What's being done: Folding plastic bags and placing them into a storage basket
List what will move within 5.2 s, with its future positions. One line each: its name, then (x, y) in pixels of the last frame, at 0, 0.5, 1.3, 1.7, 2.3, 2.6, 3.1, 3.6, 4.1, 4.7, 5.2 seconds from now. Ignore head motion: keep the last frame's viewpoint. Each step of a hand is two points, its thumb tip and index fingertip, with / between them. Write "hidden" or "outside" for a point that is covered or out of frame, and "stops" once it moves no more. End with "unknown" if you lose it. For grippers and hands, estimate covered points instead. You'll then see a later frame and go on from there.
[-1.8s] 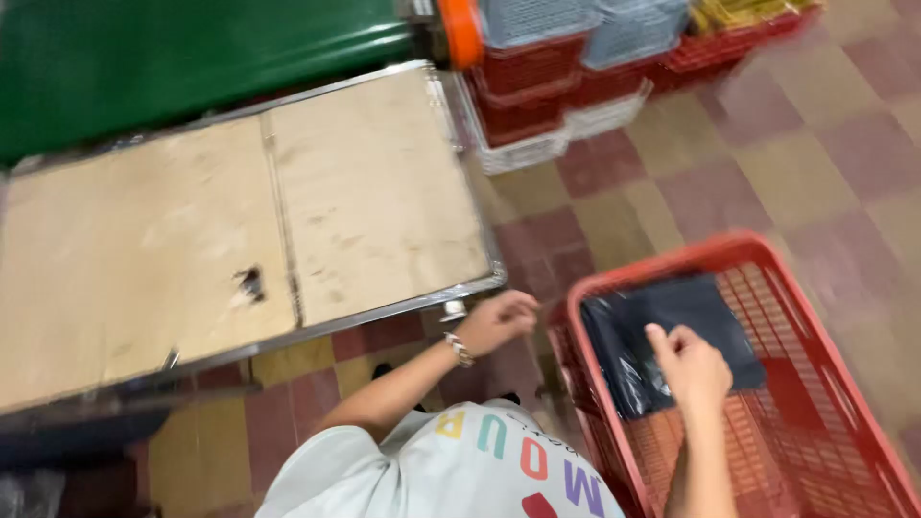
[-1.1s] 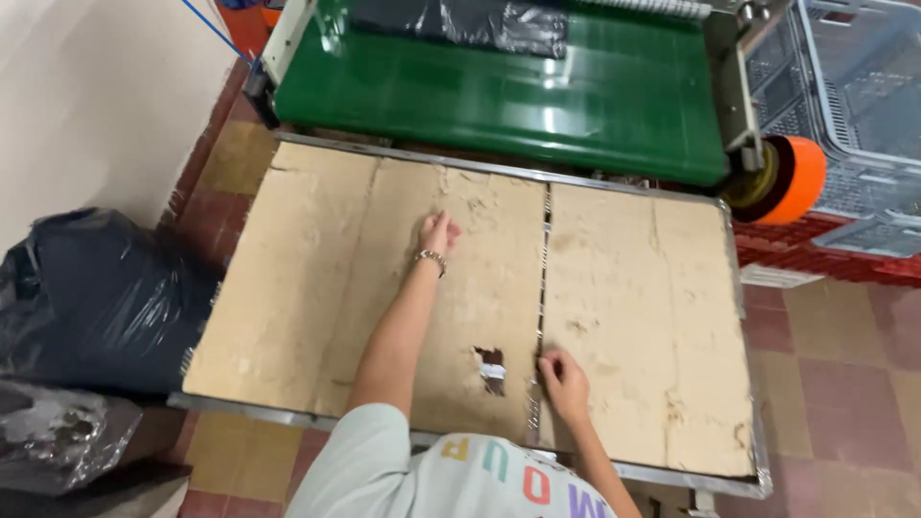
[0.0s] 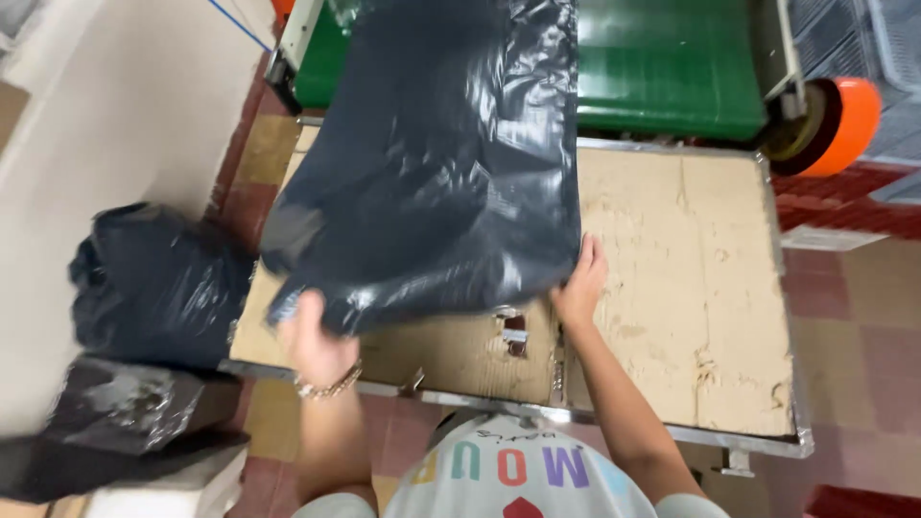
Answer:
black plastic bag: (446, 158) (417, 248) (438, 217) (442, 222) (433, 214) (440, 220) (450, 215) (461, 216) (461, 223) (449, 252) (453, 253)
left hand: (310, 296)/(310, 299) (303, 146)/(304, 146) (316, 301)/(309, 305) (315, 317)/(306, 322) (434, 355)/(441, 318) (385, 291)/(354, 255) (462, 243)/(462, 207) (463, 235)/(462, 201) (460, 227)/(465, 197) (344, 187)/(366, 189) (371, 190)/(370, 172)
right hand: (559, 283)/(589, 234) (560, 348)/(562, 325) (584, 314)/(588, 322) (585, 344)/(590, 352) (447, 359)/(450, 318) (528, 302)/(554, 274) (453, 247)/(461, 217) (562, 151)/(600, 136) (564, 157)/(584, 151) (579, 222)/(575, 218) (559, 207)/(551, 192)

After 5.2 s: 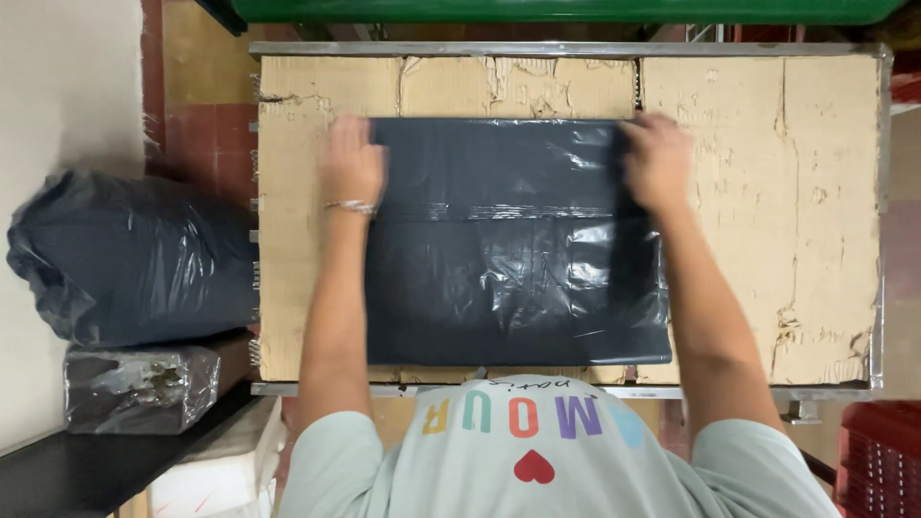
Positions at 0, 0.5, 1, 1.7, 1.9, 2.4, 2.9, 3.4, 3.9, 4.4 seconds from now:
black plastic bag: (511, 242) (509, 240) (520, 219) (513, 257) (511, 253) (512, 265) (514, 260) (516, 261) (521, 263) (566, 257)
left hand: (378, 148)/(371, 122) (383, 130)/(375, 111) (403, 127)/(405, 87) (374, 254)/(372, 257) (381, 294)/(384, 297) (391, 327)/(389, 328) (437, 274)/(421, 236) (448, 254)/(426, 204) (435, 350)/(421, 347) (474, 237)/(462, 258)
right hand: (629, 153)/(618, 133) (632, 133)/(634, 117) (677, 132)/(684, 123) (665, 277)/(671, 268) (651, 294)/(649, 280) (630, 326)/(636, 312) (563, 295)/(580, 254) (575, 245)/(602, 199) (448, 356)/(448, 311) (570, 314)/(557, 306)

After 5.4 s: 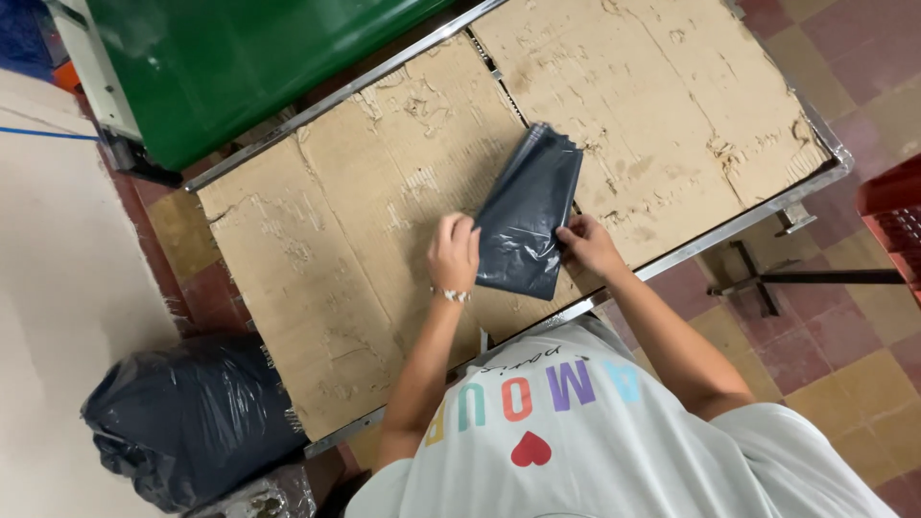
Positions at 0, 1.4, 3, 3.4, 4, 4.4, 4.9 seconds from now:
black plastic bag: (527, 213) (720, 131) hidden outside outside outside outside
left hand: (476, 228)/(472, 221) (425, 275)/(429, 278) (755, 246)/(753, 249) outside outside outside outside
right hand: (555, 230)/(564, 228) (772, 70)/(788, 63) unknown

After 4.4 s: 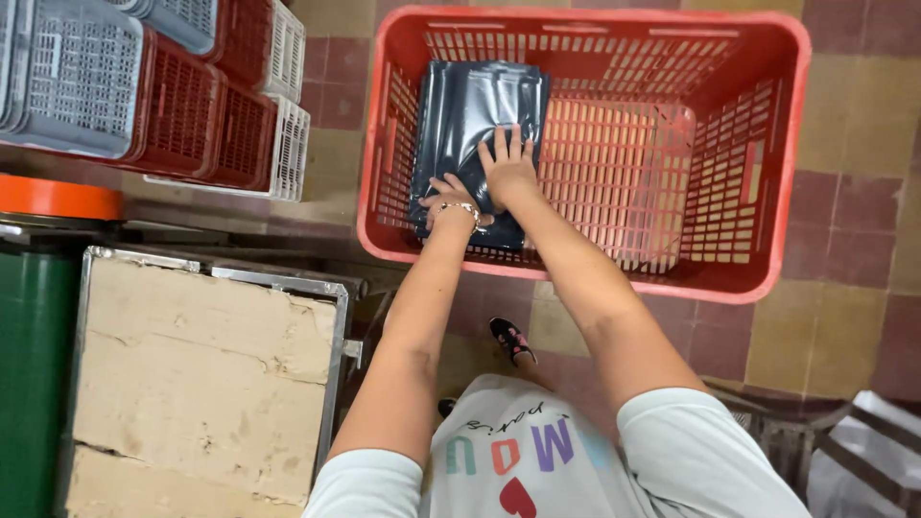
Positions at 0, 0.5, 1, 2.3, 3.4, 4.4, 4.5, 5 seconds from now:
black plastic bag: (479, 144) (478, 231) stops
red plastic basket: (583, 151) (583, 151) (602, 146) outside stops
left hand: (480, 220)/(448, 173) (458, 293)/(448, 302) (472, 257)/(459, 246) (375, 476)/(369, 447) outside outside/(217, 514) outside outside
right hand: (506, 211)/(483, 144) (505, 312)/(503, 308) (548, 243)/(528, 227) (514, 359)/(495, 363) (127, 438)/(143, 413) outside outside (259, 423)/(243, 413)

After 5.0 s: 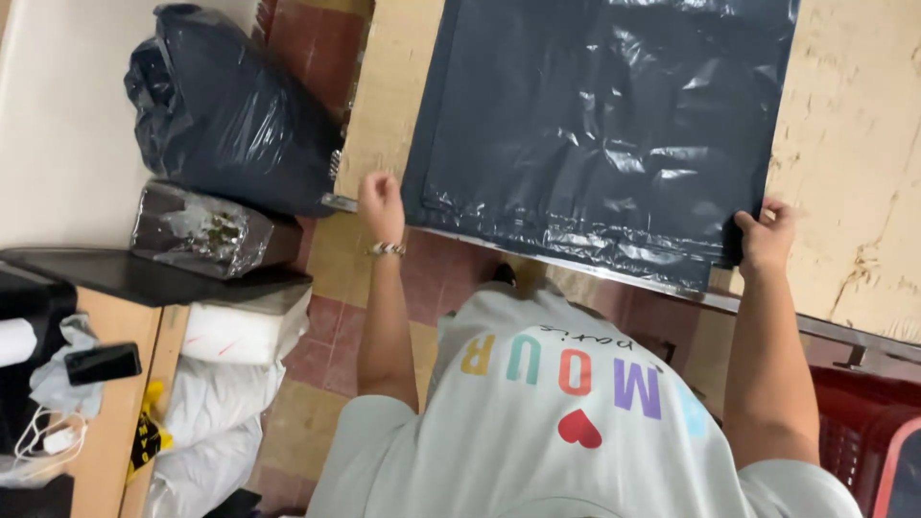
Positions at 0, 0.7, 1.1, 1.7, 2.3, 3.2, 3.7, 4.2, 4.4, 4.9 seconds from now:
black plastic bag: (604, 127) (668, 150) (654, 132) (696, 110) (748, 45) outside outside outside outside outside
left hand: (394, 180)/(395, 179) (408, 147)/(401, 154) (388, 149)/(376, 153) (453, 168)/(442, 171) (557, 226)/(527, 171) outside (453, 107)/(429, 118) (423, 161)/(417, 172) (440, 177)/(429, 169) (569, 132)/(565, 91)
right hand: (738, 213)/(764, 202) (697, 249)/(721, 244) (680, 224)/(704, 234) (736, 219)/(757, 215) (805, 101)/(841, 78) outside (757, 150)/(772, 164) (746, 216)/(753, 225) (728, 240)/(748, 237) (675, 125)/(702, 93)

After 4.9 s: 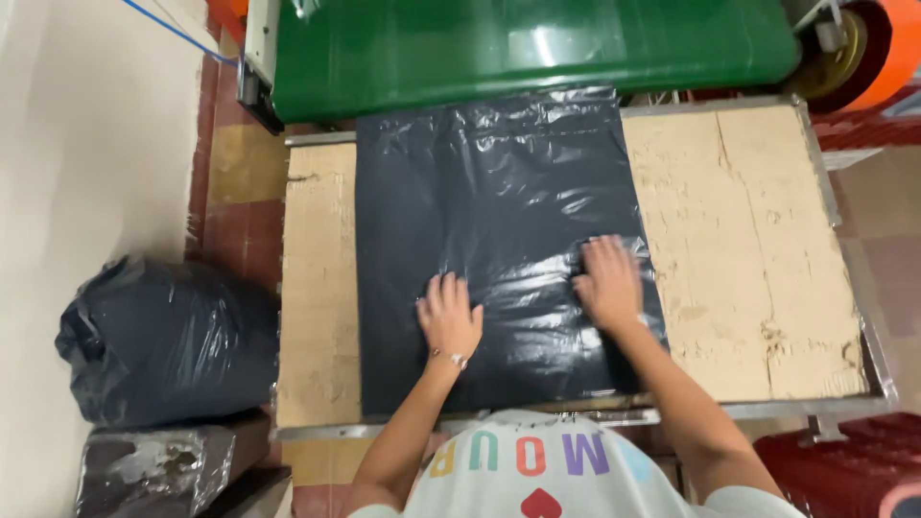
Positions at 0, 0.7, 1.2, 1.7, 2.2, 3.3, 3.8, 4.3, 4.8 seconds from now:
black plastic bag: (504, 256) (504, 255) (509, 270) (519, 280) (517, 286) (514, 303) stops
left hand: (481, 310)/(465, 280) (495, 238)/(484, 205) (442, 211)/(427, 181) (359, 237)/(357, 216) (453, 226)/(434, 192) (401, 375)/(394, 365) (452, 375)/(442, 337) (525, 297)/(510, 256) (429, 376)/(426, 352)
right hand: (567, 278)/(577, 249) (568, 135)/(607, 110) (626, 166)/(623, 149) (647, 216)/(633, 214) (559, 204)/(566, 170) (639, 364)/(640, 345) (579, 373)/(580, 324) (515, 294)/(526, 253) (510, 364)/(517, 319)

